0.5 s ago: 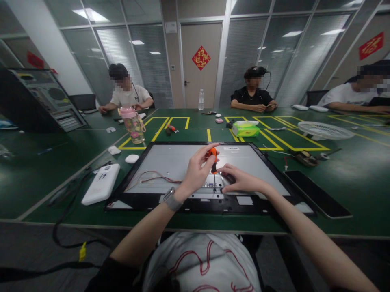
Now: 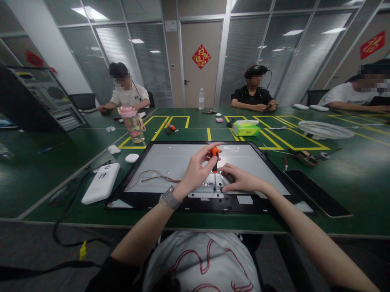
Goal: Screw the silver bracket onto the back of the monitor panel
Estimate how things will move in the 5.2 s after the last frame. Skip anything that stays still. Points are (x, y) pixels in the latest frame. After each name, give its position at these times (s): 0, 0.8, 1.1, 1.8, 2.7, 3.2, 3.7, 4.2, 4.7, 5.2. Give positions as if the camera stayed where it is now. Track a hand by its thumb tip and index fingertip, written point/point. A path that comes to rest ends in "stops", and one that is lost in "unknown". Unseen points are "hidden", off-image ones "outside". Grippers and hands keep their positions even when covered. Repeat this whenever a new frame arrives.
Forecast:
orange and black screwdriver: (215, 165) (215, 164) (216, 164) (215, 164) (210, 158) (187, 163) (189, 167) (184, 167) (187, 168) (183, 167)
left hand: (217, 157)/(223, 145) (219, 162)/(223, 144) (219, 164)/(226, 149) (218, 165)/(223, 147) (212, 157)/(212, 138) (190, 162)/(184, 144) (188, 159)/(190, 151) (184, 154)/(186, 150) stops

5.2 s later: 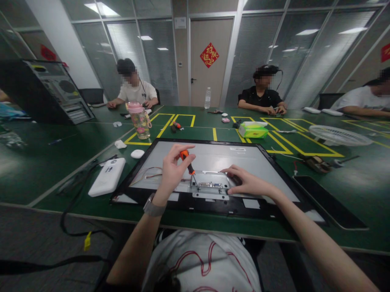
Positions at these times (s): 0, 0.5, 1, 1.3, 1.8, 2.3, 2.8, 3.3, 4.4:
left hand: (193, 154)/(194, 147) (188, 152)/(195, 144) (191, 154)/(194, 151) (193, 155)/(194, 147) (191, 153)/(192, 147) (188, 152)/(194, 142) (190, 153)/(191, 145) (182, 151)/(191, 143) (191, 154)/(195, 145)

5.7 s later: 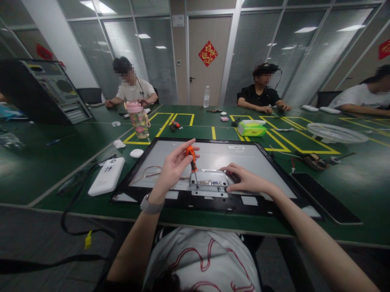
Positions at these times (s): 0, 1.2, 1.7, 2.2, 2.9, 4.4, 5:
orange and black screwdriver: (193, 164) (191, 165) (189, 165) (190, 166) (193, 165) (195, 160) (213, 162)
left hand: (192, 156)/(195, 141) (190, 153)/(192, 143) (186, 151)/(190, 141) (190, 155)/(192, 145) (192, 155)/(197, 142) (198, 156)/(198, 140) (216, 156)/(213, 141)

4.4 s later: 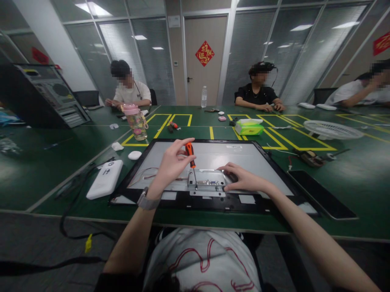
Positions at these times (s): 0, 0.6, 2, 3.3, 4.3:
orange and black screwdriver: (192, 161) (210, 162) (216, 164) stops
left hand: (195, 157)/(195, 141) (213, 157)/(209, 142) (215, 150)/(223, 146) (214, 151)/(220, 144) (220, 155)/(226, 146)

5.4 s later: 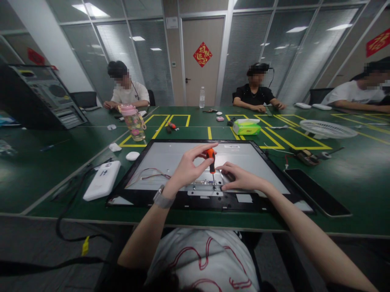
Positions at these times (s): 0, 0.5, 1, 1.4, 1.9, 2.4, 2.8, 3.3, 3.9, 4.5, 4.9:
orange and black screwdriver: (212, 165) (212, 164) (214, 165) (202, 156) (151, 169) stops
left hand: (214, 159)/(220, 145) (215, 159)/(221, 145) (216, 160)/(222, 147) (205, 151)/(200, 142) (148, 173)/(150, 169) (193, 190)/(198, 171) (192, 180)/(198, 164) (192, 183)/(198, 167) (191, 186)/(200, 170) (191, 185)/(200, 171) (190, 187)/(198, 173)
right hand: (221, 189)/(214, 171) (221, 189)/(214, 172) (221, 189)/(214, 172) (221, 190)/(214, 171) (221, 190)/(215, 171) (220, 189)/(216, 174) (219, 181)/(215, 166) (219, 183)/(216, 169) (222, 187)/(220, 169) stops

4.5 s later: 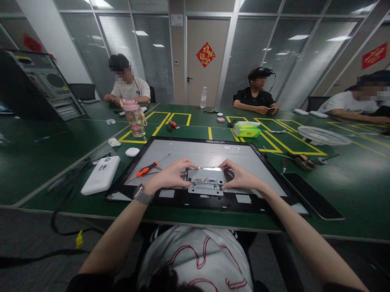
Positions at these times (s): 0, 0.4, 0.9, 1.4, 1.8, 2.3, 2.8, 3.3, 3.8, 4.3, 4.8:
orange and black screwdriver: (150, 167) (150, 167) (150, 167) (150, 167) (153, 165) (187, 180) (236, 158) (230, 162) (223, 166) (227, 165) (229, 166)
left hand: (191, 183)/(200, 170) (190, 186)/(198, 173) (188, 187)/(193, 191) (191, 193)/(196, 190) (149, 169)/(147, 169) (196, 179)/(191, 169) (195, 158)/(199, 155) (193, 162)/(197, 160) (191, 165)/(198, 166) (185, 169)/(197, 170) (187, 166)/(194, 168)
right hand: (222, 188)/(220, 171) (221, 189)/(219, 173) (223, 189)/(214, 190) (222, 191)/(214, 189) (222, 187)/(218, 182) (199, 180)/(186, 169) (234, 156)/(237, 156) (226, 163)/(231, 163) (220, 169)/(223, 152) (234, 159)/(228, 148) (236, 160)/(231, 151)

